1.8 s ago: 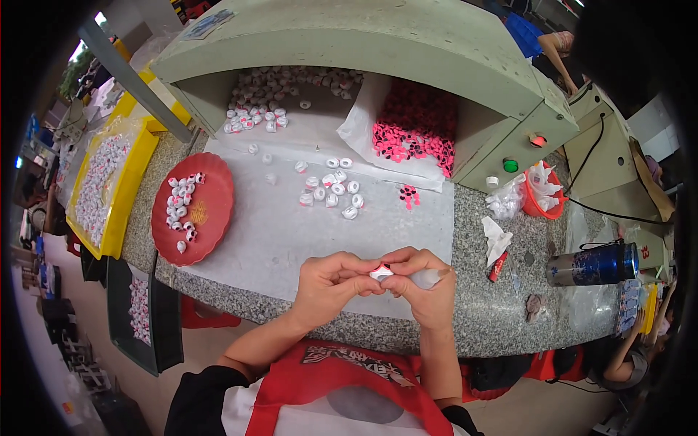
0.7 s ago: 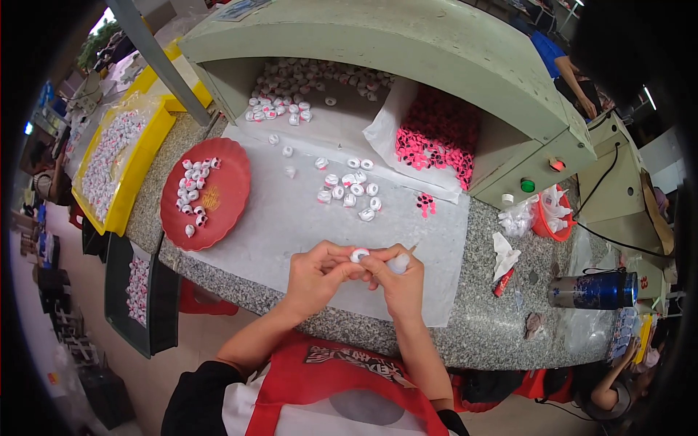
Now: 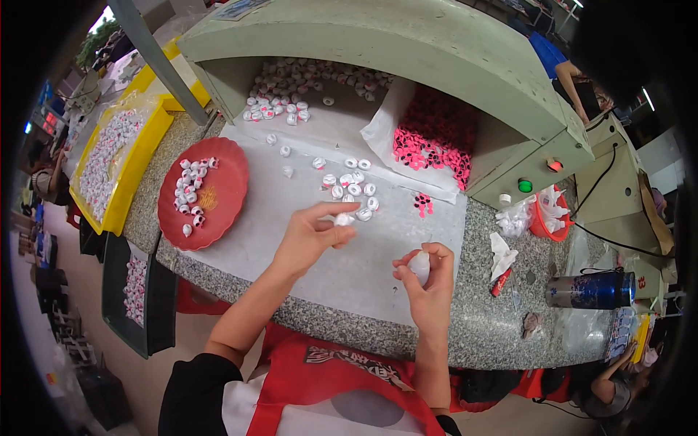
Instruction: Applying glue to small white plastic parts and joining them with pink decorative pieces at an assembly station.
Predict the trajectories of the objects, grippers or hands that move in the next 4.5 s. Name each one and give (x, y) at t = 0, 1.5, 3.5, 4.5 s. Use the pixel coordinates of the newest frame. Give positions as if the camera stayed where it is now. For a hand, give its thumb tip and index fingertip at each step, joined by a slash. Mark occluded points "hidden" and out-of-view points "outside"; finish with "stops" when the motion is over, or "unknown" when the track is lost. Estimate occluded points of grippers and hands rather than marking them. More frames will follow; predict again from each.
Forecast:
small glue bottle with needle tip: (420, 266) (433, 312) (396, 208) (406, 228)
white plastic toy head: (345, 219) (386, 251) (371, 232) (371, 234)
left hand: (343, 229)/(344, 204) (379, 265)/(379, 236) (369, 237)/(373, 221) (365, 240)/(372, 225)
right hand: (403, 268)/(423, 247) (419, 306)/(432, 293) (401, 220)/(405, 210) (404, 236)/(406, 230)

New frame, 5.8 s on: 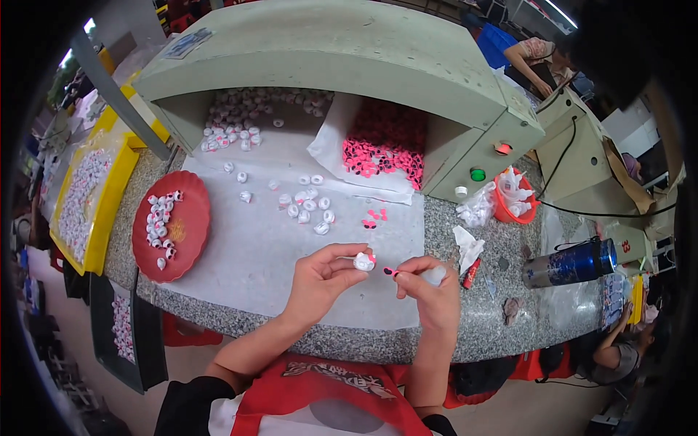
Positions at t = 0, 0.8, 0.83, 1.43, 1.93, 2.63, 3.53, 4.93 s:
small glue bottle with needle tip: (433, 276) (410, 291) (411, 292) (409, 293) (414, 295) (413, 289) (395, 277) (427, 319)
white plastic toy head: (364, 262) (377, 267) (377, 269) (376, 276) (381, 276) (377, 284) (350, 270) (184, 205)
white plastic toy head: (245, 196) (245, 196) (245, 196) (245, 196) (245, 196) (245, 196) (245, 196) (351, 259)
tiny pink sunglasses piece: (390, 271) (379, 272) (379, 272) (377, 277) (376, 275) (373, 277) (361, 264) hidden
left hand: (361, 275)/(362, 246) (367, 277)/(376, 259) (366, 276)/(375, 259) (365, 282)/(372, 261) (367, 277)/(370, 255) (366, 295)/(366, 276) (351, 275)/(353, 257) (351, 277)/(351, 240)
right hand: (400, 276)/(402, 269) (379, 280)/(385, 267) (379, 281)/(385, 267) (378, 285)/(383, 272) (381, 287)/(389, 271) (379, 287)/(384, 276) (359, 274)/(361, 268) (422, 319)/(431, 297)

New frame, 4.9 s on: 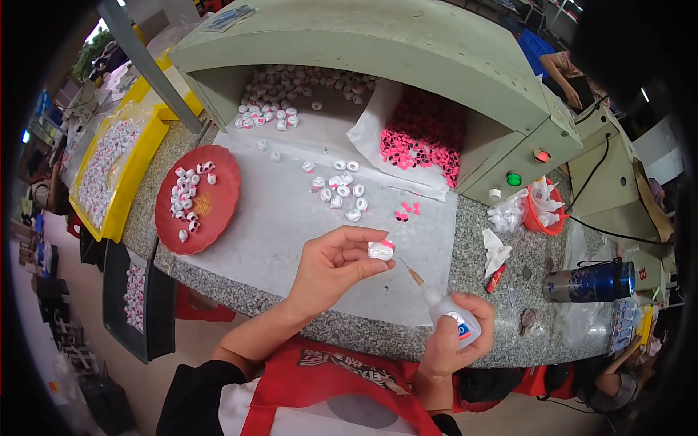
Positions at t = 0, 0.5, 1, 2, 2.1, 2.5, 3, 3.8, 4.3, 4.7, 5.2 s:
small glue bottle with needle tip: (452, 318) (431, 321) (427, 316) (432, 323) (433, 321) (429, 319) (415, 216) (432, 276) (428, 288) (427, 289) (421, 293)
white plastic toy head: (381, 250) (381, 254) (385, 255) (384, 259) (382, 257) (379, 255) (361, 253) (389, 255) (390, 264) (388, 265) (387, 259)
tiny pink sunglasses piece: (401, 216) (401, 216) (401, 216) (401, 216) (401, 216) (401, 216) (400, 216) (388, 264) (394, 268) (392, 270) (388, 264)
left hand: (380, 268)/(383, 230) (377, 269)/(379, 236) (379, 268)/(385, 239) (379, 272)/(380, 242) (377, 272)/(379, 242) (375, 269)/(377, 239) (359, 269)/(360, 239) (380, 271)/(390, 244) (383, 273)/(394, 250) (382, 273)/(393, 255) (376, 261)/(386, 247)
right hand: (447, 318)/(458, 297) (416, 314)/(433, 298) (414, 309)/(430, 295) (417, 316)/(433, 301) (419, 316)/(434, 300) (415, 314)/(427, 300) (406, 219)/(415, 215) (394, 269)/(403, 264) (395, 277)/(401, 261) stops

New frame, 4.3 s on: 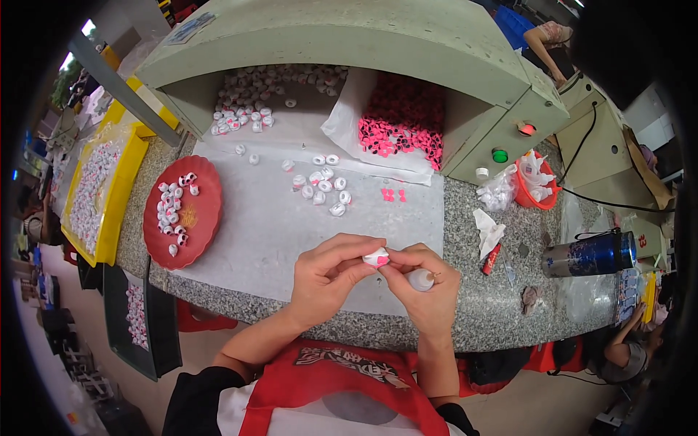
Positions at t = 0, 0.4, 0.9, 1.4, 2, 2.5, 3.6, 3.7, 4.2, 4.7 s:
small glue bottle with needle tip: (420, 279) (419, 280) (413, 284) (412, 274) (404, 268) (429, 273) (410, 265) (411, 261) (425, 300) (420, 303)
white plastic toy head: (376, 258) (375, 259) (374, 253) (365, 264) (361, 260) (387, 267) hidden hidden hidden hidden
white plastic toy head: (299, 180) (299, 180) (299, 180) (299, 180) (299, 180) (299, 180) (295, 181) (313, 199) (360, 244) (361, 247)
left hand: (371, 267)/(380, 243) (370, 267)/(379, 248) (363, 255)/(372, 240) (359, 262)/(353, 249) (354, 264)/(346, 250) (381, 278)/(381, 254) (298, 187)/(301, 168) (317, 207)/(321, 187) (362, 259)/(356, 231) (362, 261)/(357, 232)
right hand: (385, 270)/(388, 254) (384, 272)/(387, 256) (380, 269)/(386, 251) (383, 273)/(383, 265) (374, 266)/(375, 262) (393, 270)/(398, 261) (381, 262)/(393, 246) (386, 262)/(403, 243) (413, 302)/(425, 277) (405, 297)/(419, 284)

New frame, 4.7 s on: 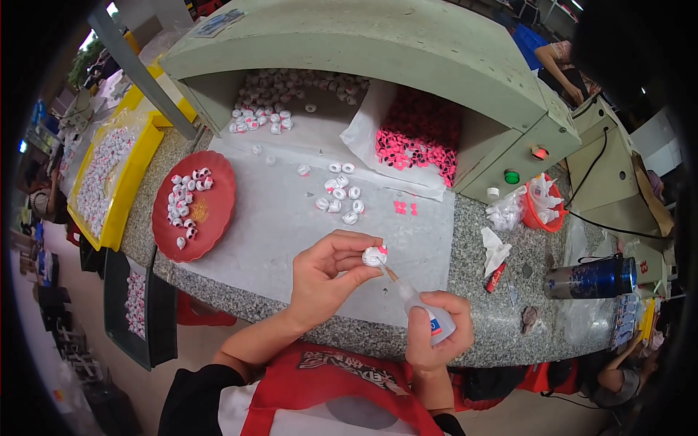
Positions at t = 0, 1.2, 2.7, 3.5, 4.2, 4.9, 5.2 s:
small glue bottle with needle tip: (428, 314) (429, 317) (422, 280) (422, 294) stops
white plastic toy head: (374, 256) hidden (375, 255) (377, 271) (376, 266) (384, 285) (385, 279)
tiny pink sunglasses piece: (397, 207) (397, 207) (375, 267) (382, 275) (381, 269) (386, 278) (386, 274)
right hand: (413, 307)/(428, 296) (414, 309)/(425, 300) (383, 273)/(391, 267) (385, 284)/(392, 270) (388, 283)/(396, 266) (383, 295)/(391, 274) (385, 291)/(392, 271)

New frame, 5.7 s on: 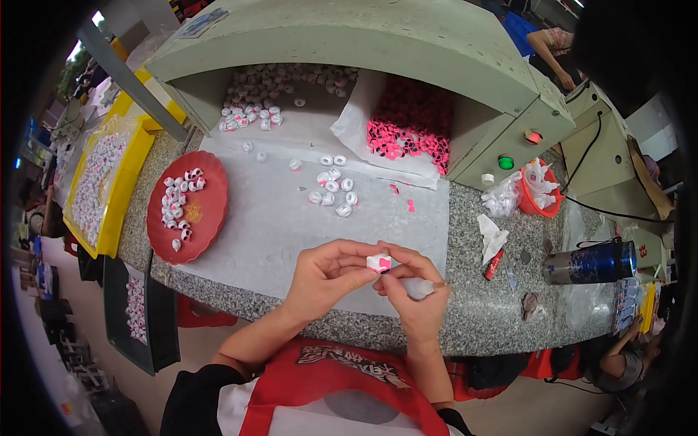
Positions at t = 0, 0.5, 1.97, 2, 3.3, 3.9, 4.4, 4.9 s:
small glue bottle with needle tip: (418, 288) (420, 287) (441, 291) (439, 297) (421, 307) (419, 305) (421, 201) (432, 259)
white plastic toy head: (315, 197) (315, 197) (364, 242) (365, 246) (368, 247) (364, 245) (364, 250) (364, 245)
tiny pink sunglasses piece: (411, 205) (411, 205) (411, 205) (411, 205) (411, 205) (411, 205) (410, 205) (389, 249)
left hand: (369, 272)/(375, 250) (371, 277)/(381, 252) (360, 251)/(362, 221) (364, 258)/(364, 227) (362, 262)/(362, 231) (358, 260)/(360, 231) (361, 265)/(360, 236) (362, 257)/(363, 230)
right hand: (386, 278)/(392, 254) (386, 277)/(391, 256) (428, 292)/(441, 265) (432, 299)/(445, 274) (407, 302)/(418, 287) (406, 298)/(412, 283) (414, 205)/(426, 197) (397, 252)/(397, 241)

